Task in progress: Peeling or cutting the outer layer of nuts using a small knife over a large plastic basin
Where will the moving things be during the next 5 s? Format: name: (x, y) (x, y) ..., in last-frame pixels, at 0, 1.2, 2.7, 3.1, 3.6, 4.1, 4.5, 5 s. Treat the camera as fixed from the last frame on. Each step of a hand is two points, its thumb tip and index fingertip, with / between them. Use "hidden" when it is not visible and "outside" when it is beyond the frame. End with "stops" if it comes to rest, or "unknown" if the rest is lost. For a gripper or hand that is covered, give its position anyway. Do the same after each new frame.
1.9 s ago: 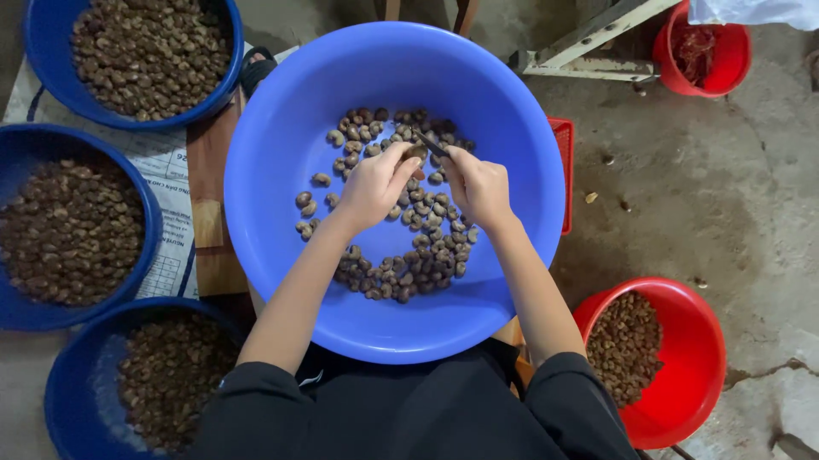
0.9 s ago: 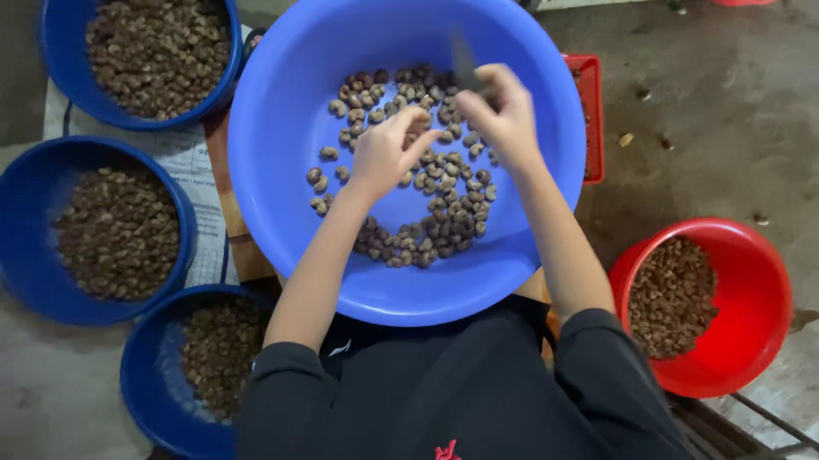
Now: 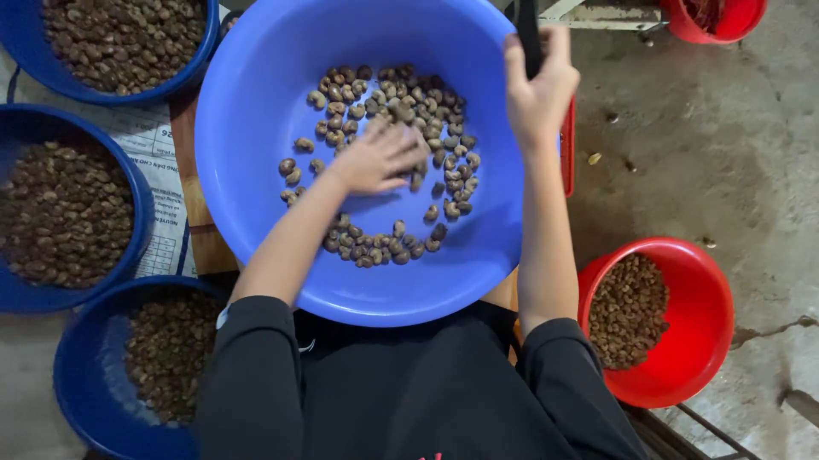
small dark knife: (527, 32) (511, 37) (466, 64) (447, 69) (426, 74) (425, 76) (413, 95) (438, 71)
cashew nut in shell: hidden hidden hidden hidden (401, 89) (384, 82) (388, 88) (408, 100)
left hand: (409, 191)/(431, 161) (420, 119)/(418, 89) (369, 114)/(370, 119) (388, 116)/(390, 115) (403, 101)/(401, 79) (389, 92)/(389, 85) (397, 98)/(391, 84) (400, 112)/(403, 94)
right hand: (515, 38)/(527, 45) (500, 47)/(509, 57) (456, 69)/(471, 73) (440, 81)/(454, 83) (409, 95)/(411, 92) (435, 98)/(430, 92) (430, 104)/(428, 91) (433, 93)/(429, 91)

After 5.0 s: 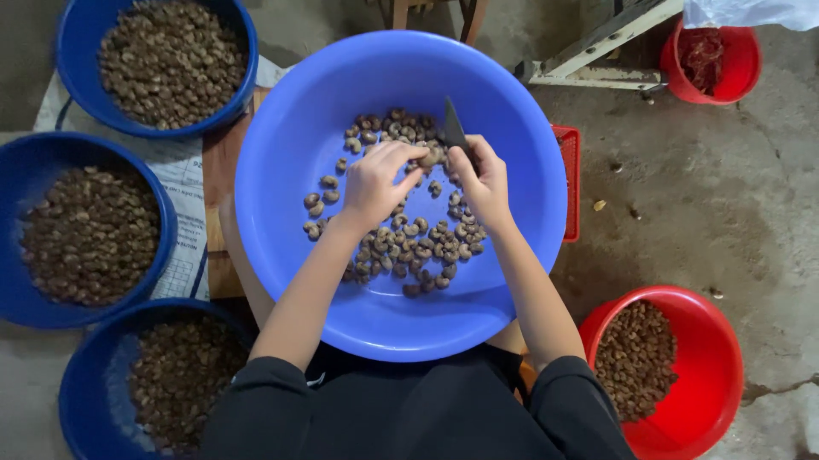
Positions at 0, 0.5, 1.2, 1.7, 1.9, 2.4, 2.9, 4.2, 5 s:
small dark knife: (457, 133) (465, 133) (451, 142) (451, 132) (449, 133) (456, 131) (457, 135) (458, 135) (441, 147)
cashew nut in shell: (430, 157) (435, 158) (405, 141) (408, 143) (427, 164) (418, 142) (432, 158) (438, 163) (411, 139)
left hand: (422, 167)/(426, 152) (434, 167)/(432, 146) (408, 151)/(405, 137) (410, 153)/(408, 140) (427, 166)/(428, 156) (422, 154)/(422, 146) (433, 167)/(425, 159) (444, 171)/(429, 167) (416, 152)/(403, 150)

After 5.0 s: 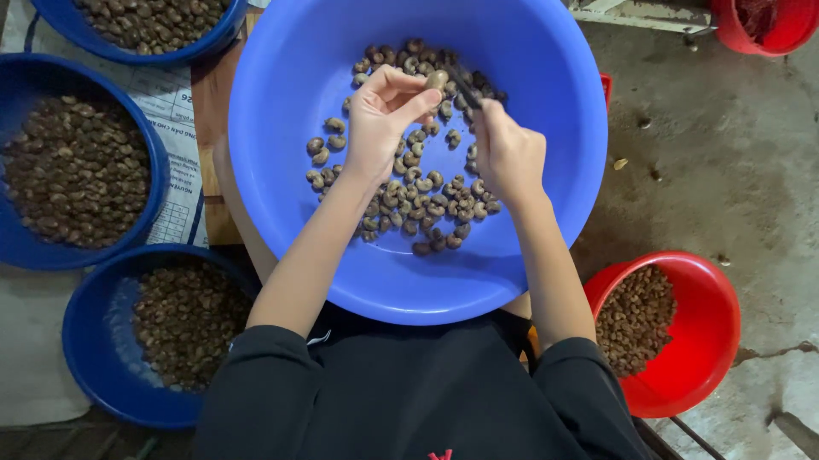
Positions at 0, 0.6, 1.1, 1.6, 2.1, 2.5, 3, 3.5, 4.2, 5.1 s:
small dark knife: (467, 92) (490, 88) (498, 95) (471, 98) (485, 91) (490, 94) (478, 97) (672, 104) (508, 79) (458, 99)
cashew nut in shell: (436, 80) (453, 109) (464, 112) (435, 82) (457, 121) (441, 94) (449, 109) (617, 130) hidden hidden
left hand: (442, 98)/(426, 94) (455, 120)/(446, 95) (463, 126)/(467, 99) (435, 100)/(430, 74) (461, 130)/(462, 109) (448, 111)/(440, 92) (449, 125)/(442, 108) (418, 127)/(407, 112) (386, 134)/(394, 134) (434, 98)/(434, 80)
right hand: (477, 118)/(480, 113) (483, 111)/(481, 115) (474, 118)/(485, 103) (485, 120)/(486, 120) (471, 123)/(470, 112) (488, 116)/(479, 114) (484, 117)/(479, 121) (630, 116)/(639, 118) (488, 95)/(503, 99) (478, 114)/(474, 103)

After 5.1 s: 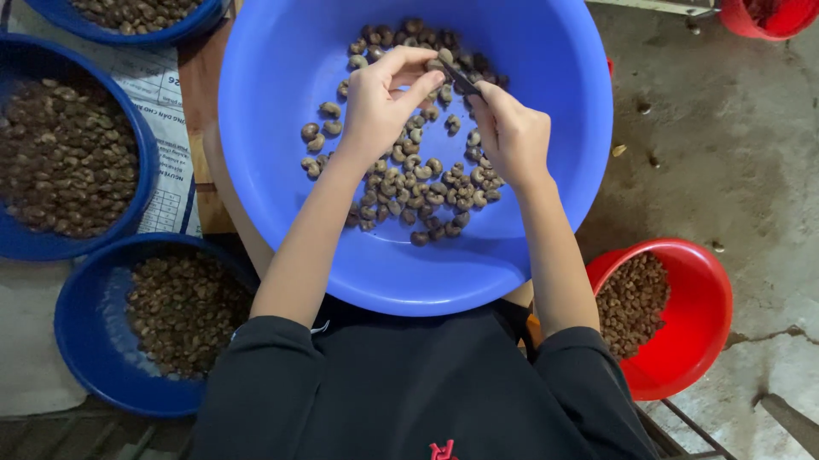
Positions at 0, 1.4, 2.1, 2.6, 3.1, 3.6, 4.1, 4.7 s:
small dark knife: (461, 79) (490, 72) (490, 69) (694, 89) (675, 92) (515, 69) (462, 96) (482, 86)
cashew nut in shell: (440, 61) (449, 70) (462, 89) (629, 118) hidden hidden hidden hidden
cashew nut in shell: hidden hidden hidden hidden hidden (482, 88) (440, 75) (450, 83)
left hand: (437, 78)/(436, 58) (455, 91)/(457, 86) (461, 106)/(457, 89) (469, 142)/(466, 126) (470, 143)/(491, 137) (479, 101)/(483, 79) (439, 84)/(437, 62) (449, 96)/(446, 79)
right hand: (482, 95)/(478, 83) (498, 95)/(492, 90) (498, 91)/(500, 95) (645, 100)/(654, 104) (643, 102)/(643, 116) (500, 96)/(509, 92) (479, 116)/(479, 107) (487, 109)/(488, 106)

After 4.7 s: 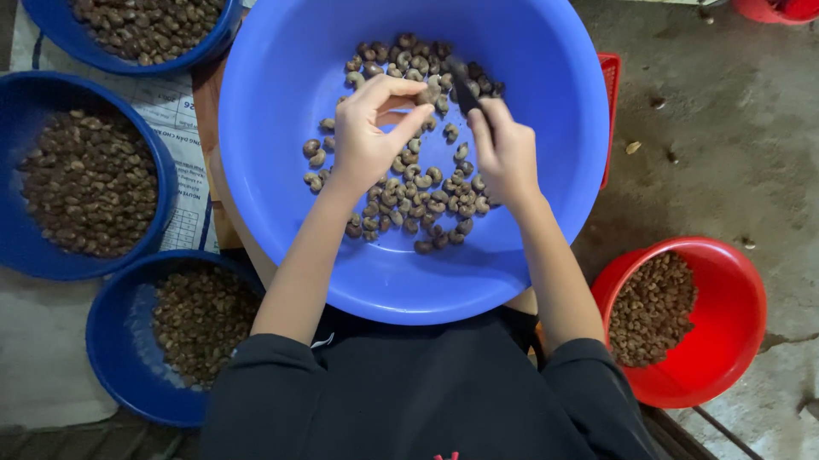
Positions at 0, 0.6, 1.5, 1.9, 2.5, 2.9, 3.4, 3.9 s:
small dark knife: (466, 93) (477, 84) (480, 88) (636, 83) (540, 77) (451, 89) (467, 81) (467, 86)
cashew nut in shell: (427, 95) (449, 112) (457, 123) (594, 122) hidden hidden hidden hidden
cashew nut in shell: hidden hidden hidden hidden hidden (440, 118) (444, 112) (420, 97)
left hand: (427, 108)/(423, 91) (452, 124)/(456, 111) (462, 140)/(446, 133) (438, 159)/(429, 147) (415, 153)/(411, 154) (440, 116)/(444, 114) (443, 125)/(452, 97) (420, 112)/(427, 80)
right hand: (472, 116)/(473, 113) (461, 117)/(468, 116) (486, 109)/(480, 115) (610, 97)/(618, 104) (536, 96)/(538, 104) (444, 112)/(451, 107) (461, 100)/(468, 94) (491, 114)/(486, 104)

